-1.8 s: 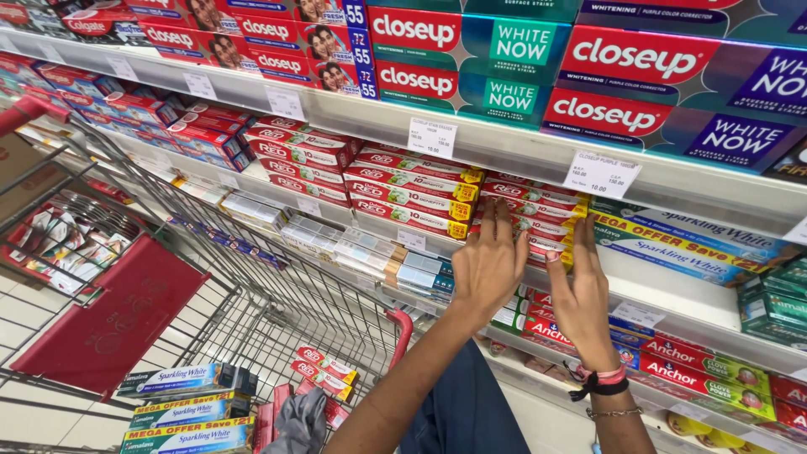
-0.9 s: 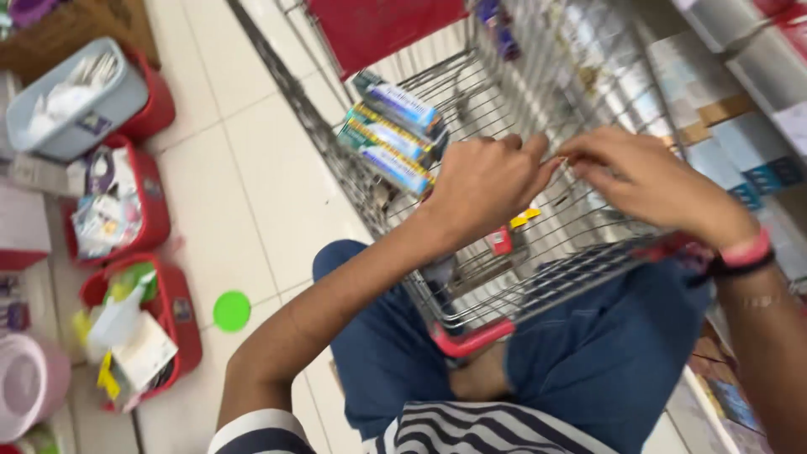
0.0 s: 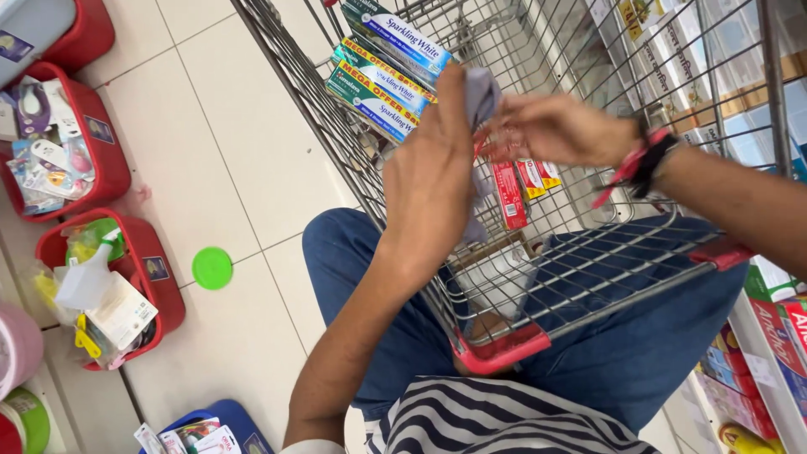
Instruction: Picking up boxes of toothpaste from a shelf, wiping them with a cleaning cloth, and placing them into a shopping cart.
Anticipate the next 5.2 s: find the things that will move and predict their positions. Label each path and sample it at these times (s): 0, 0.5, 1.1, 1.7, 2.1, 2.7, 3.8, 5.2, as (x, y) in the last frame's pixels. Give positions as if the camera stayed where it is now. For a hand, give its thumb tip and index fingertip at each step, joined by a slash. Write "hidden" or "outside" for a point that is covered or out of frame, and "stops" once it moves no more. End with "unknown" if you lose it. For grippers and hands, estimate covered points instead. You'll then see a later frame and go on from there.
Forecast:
grey cleaning cloth: (479, 107) (484, 108) (516, 110) (516, 198) (546, 239) (582, 201) (524, 204) (508, 226)
Dabur Red toothpaste box: (508, 193) (518, 215) (548, 155) (570, 209) (609, 197) (670, 172) (629, 193) (582, 238)
left hand: (467, 152)/(456, 68) (486, 125)/(464, 94) (494, 143)/(489, 87) (510, 216)/(513, 154) (536, 280)/(580, 248) (618, 264)/(644, 203) (527, 260)/(547, 203) (546, 176)/(547, 137)
right hand: (503, 133)/(483, 139) (500, 184)/(495, 147) (531, 186)/(541, 127) (568, 236)/(588, 180) (588, 226)/(627, 173) (650, 197)/(643, 129) (659, 173)/(615, 124) (622, 224)/(578, 194)

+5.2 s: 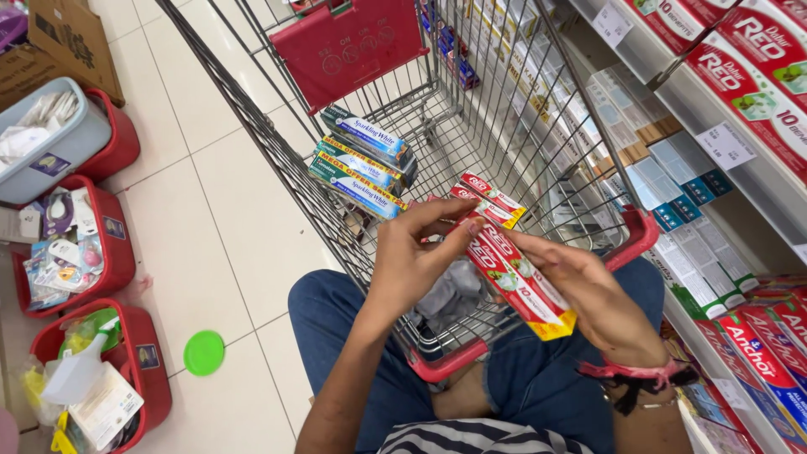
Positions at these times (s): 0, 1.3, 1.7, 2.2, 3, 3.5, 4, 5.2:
grey cleaning cloth: (450, 293) (450, 293) (450, 293) (450, 293) (450, 293) (450, 293) (415, 225) (427, 216)
Dabur Red toothpaste box: (514, 274) outside outside outside outside stops
left hand: (475, 228)/(473, 201) outside outside outside (665, 188)/(672, 180) (370, 173)/(376, 165) (391, 195)/(361, 159) (428, 235)/(435, 189)
right hand: (544, 259)/(513, 242) outside outside outside (685, 203)/(683, 194) (442, 250)/(409, 230) (411, 214)/(401, 219) (452, 255)/(430, 208)

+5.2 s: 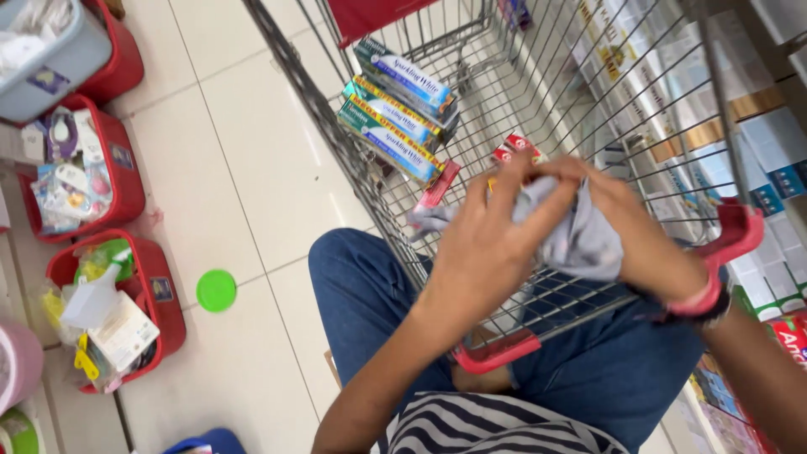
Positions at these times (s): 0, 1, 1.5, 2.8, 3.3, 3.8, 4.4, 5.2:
grey cleaning cloth: (567, 227) (592, 190) (600, 184) hidden (548, 252) stops
Dabur Red toothpaste box: hidden (598, 256) (644, 215) (674, 220) outside outside outside outside
left hand: (531, 232)/(567, 180) (562, 195)/(531, 169) (624, 258)/(615, 181) (567, 196)/(564, 155) (675, 126)/(674, 71) outside outside outside
right hand: (545, 254)/(527, 190) (573, 269)/(600, 223) (611, 248)/(629, 205) (659, 244)/(688, 195) outside outside outside outside

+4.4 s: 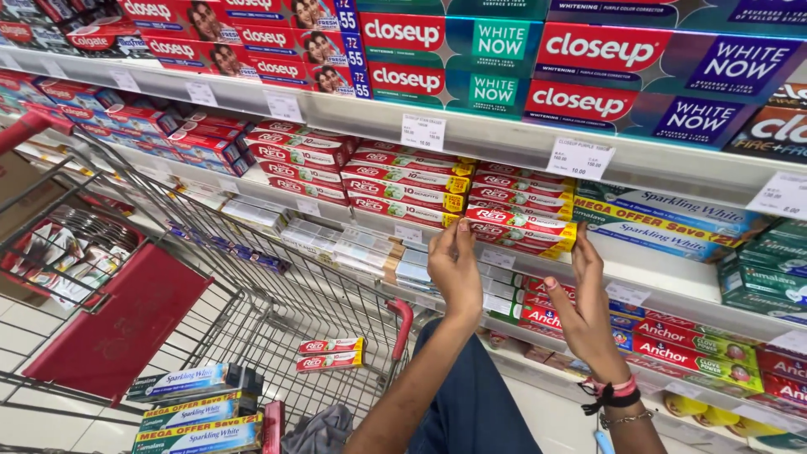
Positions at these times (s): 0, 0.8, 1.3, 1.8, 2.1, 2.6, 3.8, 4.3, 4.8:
grey cleaning cloth: (320, 431) (320, 431) (320, 431) outside outside (173, 433) (272, 407) (253, 417) (243, 453)
Dabur Red toothpaste box: (520, 224) (516, 217) (492, 233) hidden hidden hidden hidden hidden hidden
Dabur Red toothpaste box: (272, 426) (272, 426) (272, 426) hidden hidden hidden hidden (358, 377) (347, 375)
left hand: (463, 225)/(463, 220) (458, 228)/(458, 221) (338, 279)/(344, 270) (115, 441)/(128, 423) (192, 435)/(167, 428) (192, 447)/(140, 436) (278, 424)/(255, 404) (290, 433)/(256, 390) outside/(236, 431)
right hand: (548, 277)/(585, 229) (529, 273)/(573, 228) (399, 307)/(401, 290) outside outside (233, 420)/(224, 433) (307, 429)/(290, 402) (322, 407)/(321, 379) (350, 373)/(332, 356)

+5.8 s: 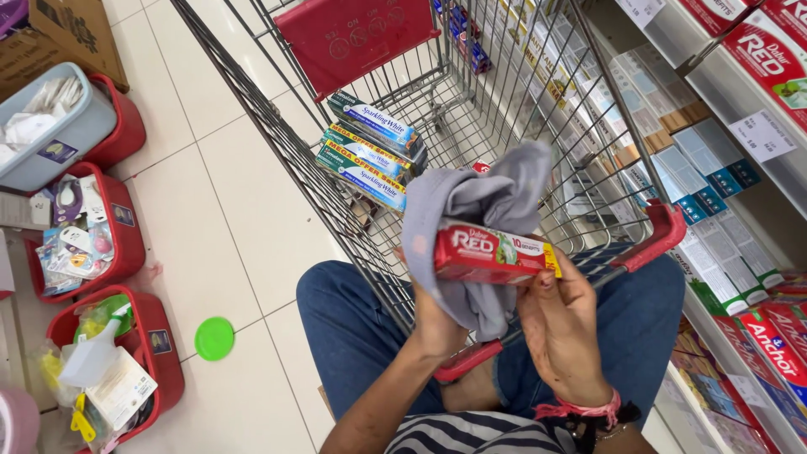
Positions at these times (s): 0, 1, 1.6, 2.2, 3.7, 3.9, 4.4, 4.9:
grey cleaning cloth: (473, 214) (427, 206) (492, 252) stops
Dabur Red toothpaste box: (497, 255) (483, 247) (587, 248) outside outside outside outside outside
left hand: (409, 260)/(468, 236) (440, 227)/(435, 204) (517, 215)/(495, 169) outside outside outside outside outside
right hand: (542, 273)/(526, 239) (522, 297)/(525, 265) (639, 292)/(688, 257) outside outside outside outside outside

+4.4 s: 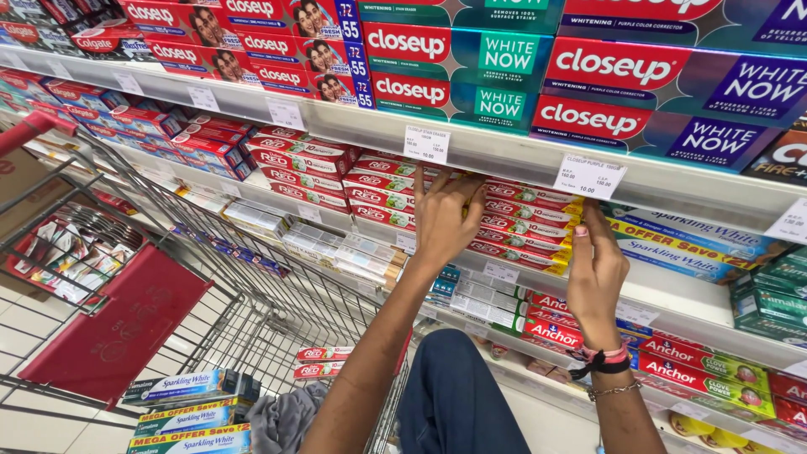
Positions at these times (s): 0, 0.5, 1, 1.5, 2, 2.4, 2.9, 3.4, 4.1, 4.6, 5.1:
grey cleaning cloth: (285, 420) (285, 420) (285, 420) (283, 448) (210, 427) (159, 425) (156, 420) (210, 443) (218, 399) (249, 422) (209, 415)
Dabur Red toothpaste box: (325, 353) (325, 353) (325, 353) (325, 353) (325, 353) (309, 360) (266, 366) hidden hidden (274, 354) (265, 383)
left hand: (479, 192)/(482, 183) (466, 201)/(463, 188) (292, 302)/(291, 299) (176, 392)/(172, 387) (204, 423)/(142, 401) (180, 421)/(126, 421) (172, 408)/(125, 403) (213, 426)/(191, 403) (266, 402)/(213, 384) outside/(240, 422) outside/(218, 400)
right hand: (581, 227)/(588, 203) (564, 242)/(570, 219) (327, 340)/(326, 337) (290, 417)/(276, 407) (218, 380)/(219, 388) (323, 384)/(310, 348) (274, 385)/(262, 368) (282, 437)/(263, 405) (264, 359)/(228, 367) (294, 318)/(267, 326) (294, 327)/(263, 332)

